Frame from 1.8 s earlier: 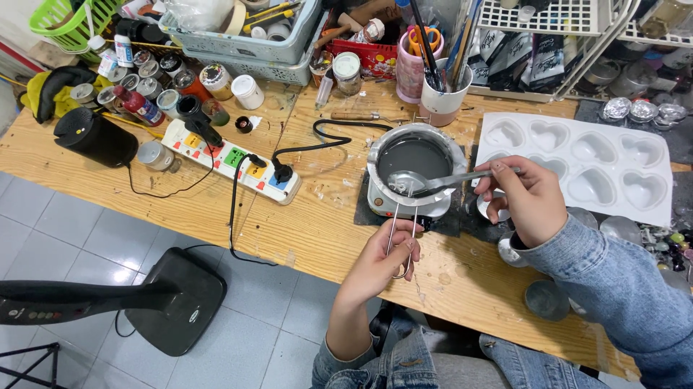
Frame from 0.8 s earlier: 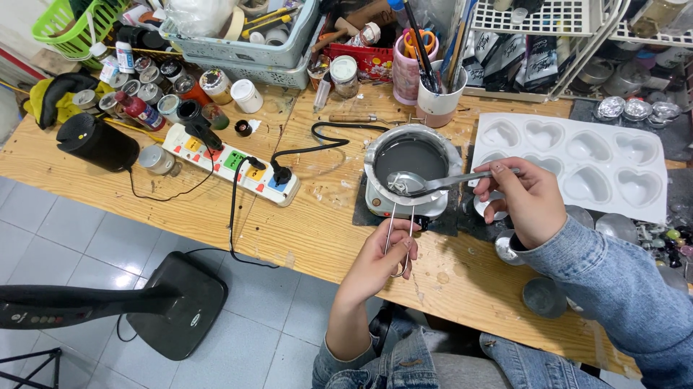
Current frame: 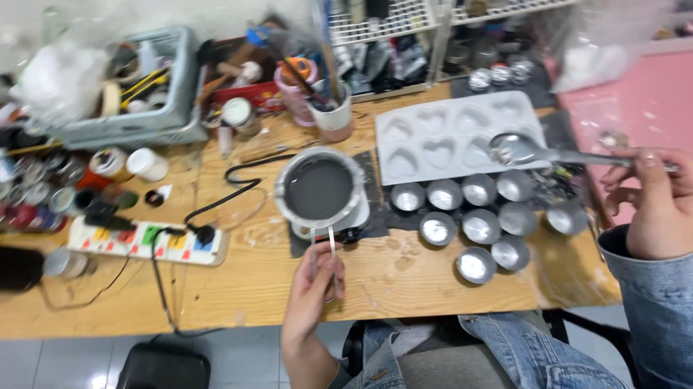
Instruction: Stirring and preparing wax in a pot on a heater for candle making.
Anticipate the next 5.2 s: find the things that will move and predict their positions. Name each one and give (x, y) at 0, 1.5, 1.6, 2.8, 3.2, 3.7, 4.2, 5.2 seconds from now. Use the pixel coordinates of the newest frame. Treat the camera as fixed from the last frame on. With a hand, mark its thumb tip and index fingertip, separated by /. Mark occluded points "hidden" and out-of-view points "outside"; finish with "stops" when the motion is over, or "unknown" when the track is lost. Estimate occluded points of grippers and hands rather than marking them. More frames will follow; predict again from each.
metal spoon: (579, 158) (350, 197) (351, 198) (345, 187) (346, 199) (349, 206) (350, 213) (354, 194)
right hand: (651, 160)/(639, 166) (366, 188)/(361, 190) (372, 185)/(363, 191) (361, 199)/(354, 191) (369, 187)/(359, 194) (377, 199)/(368, 200) (379, 210)/(369, 210) (384, 170)/(374, 179)

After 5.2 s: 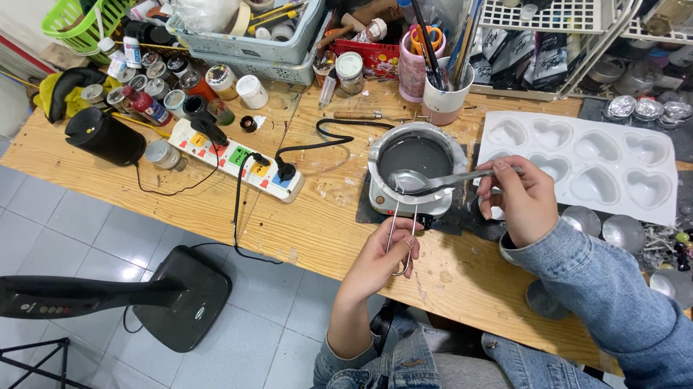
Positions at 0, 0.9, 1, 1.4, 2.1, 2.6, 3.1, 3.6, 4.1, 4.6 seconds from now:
metal spoon: (455, 178) (555, 182) (646, 196) outside (486, 145) (455, 172) (451, 175) (456, 171) (438, 175) (453, 163)
left hand: (412, 239)/(420, 230) (410, 241)/(419, 231) (409, 241)/(417, 231) (404, 237)/(414, 227) (407, 250)/(411, 231) (396, 246)/(396, 222) (365, 225)/(355, 208) (344, 190)/(354, 184) (335, 178)/(349, 176) (336, 181)/(352, 177)
right hand: (499, 165)/(483, 170) (629, 180)/(603, 182) outside/(691, 212) outside (530, 164)/(515, 155) (477, 165)/(465, 165) (493, 166)/(476, 171) (490, 175)/(480, 170) (458, 187)/(447, 176) (470, 181)/(465, 169)

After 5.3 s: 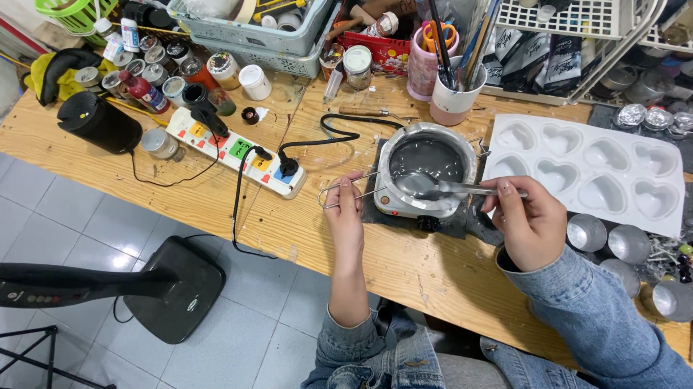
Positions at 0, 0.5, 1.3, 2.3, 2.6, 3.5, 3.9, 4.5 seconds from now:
metal spoon: (463, 189) (469, 165) (474, 163) (461, 189) (483, 166) (460, 194) (476, 179) (451, 194)
right hand: (504, 187)/(487, 185) (488, 182)/(479, 168) (499, 183)/(488, 171) (501, 191)/(484, 188) (503, 181)/(496, 174) (496, 199)/(481, 193) (507, 194)/(498, 185) (470, 199)/(460, 192)

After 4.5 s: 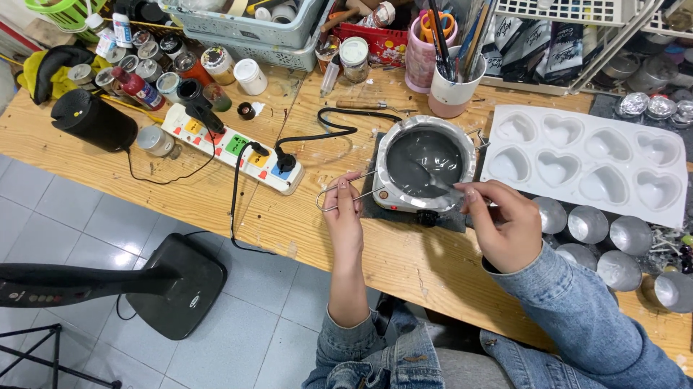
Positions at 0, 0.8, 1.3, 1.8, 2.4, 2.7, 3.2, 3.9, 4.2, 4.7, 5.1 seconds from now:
metal spoon: (450, 189) (468, 164) (456, 189) (463, 193) (458, 199) (457, 200) (456, 200) (459, 194) (454, 186) (462, 180) (492, 180)
right hand: (470, 194)/(460, 187) (494, 188)/(485, 174) (488, 191)/(473, 189) (501, 199)/(486, 195) (498, 211)/(484, 205) (493, 215)/(480, 207) (491, 215)/(478, 208) (498, 195)/(480, 193) (498, 179)/(479, 182) (514, 171)/(494, 174) (553, 176)/(533, 176)

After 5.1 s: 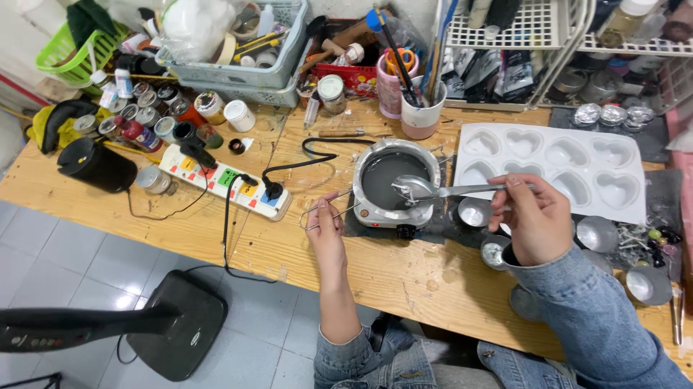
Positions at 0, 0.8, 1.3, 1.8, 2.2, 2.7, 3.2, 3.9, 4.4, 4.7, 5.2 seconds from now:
metal spoon: (461, 190) outside (567, 169) (433, 189) (426, 193) (426, 201) (418, 204) (448, 196) outside outside (468, 171)
right hand: (514, 181)/(497, 183) outside (648, 189)/(631, 187) (445, 188)/(440, 184) (459, 188)/(445, 190) (458, 201)/(447, 199) (451, 216)/(444, 213) (496, 188)/(480, 191) outside outside (504, 191)/(498, 185)

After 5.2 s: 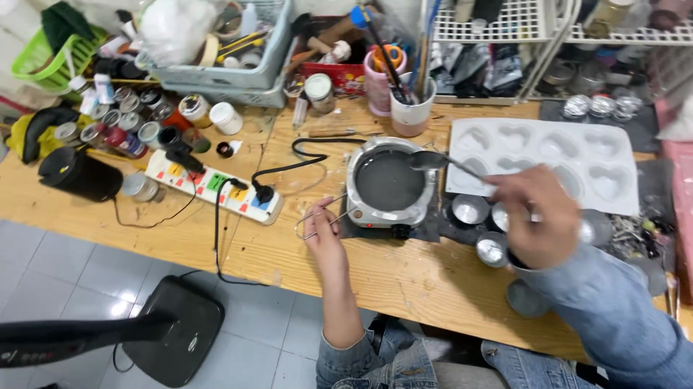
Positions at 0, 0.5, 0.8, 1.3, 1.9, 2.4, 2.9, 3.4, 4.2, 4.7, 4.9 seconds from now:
metal spoon: (468, 170) (414, 189) (422, 195) (427, 165) (417, 199) (423, 187) (412, 162) (410, 160) (416, 172) (414, 175) (414, 187)
left hand: (317, 208)/(329, 200) (317, 209)/(332, 202) (319, 210)/(332, 203) (318, 211)/(332, 204) (317, 212)/(330, 204) (317, 212)/(331, 204) (333, 217)/(335, 209) (361, 240)/(352, 229) (387, 254)/(373, 239) (405, 261)/(396, 250) (409, 261)/(401, 251)
right hand: (505, 190)/(499, 183) (434, 192)/(424, 186) (456, 193)/(444, 191) (450, 181)/(442, 171) (442, 194)/(432, 195) (458, 180)/(448, 181) (423, 171)/(413, 162) (437, 168)/(426, 158) (449, 153)/(437, 159) (437, 176)/(431, 173) (438, 176)/(428, 179)

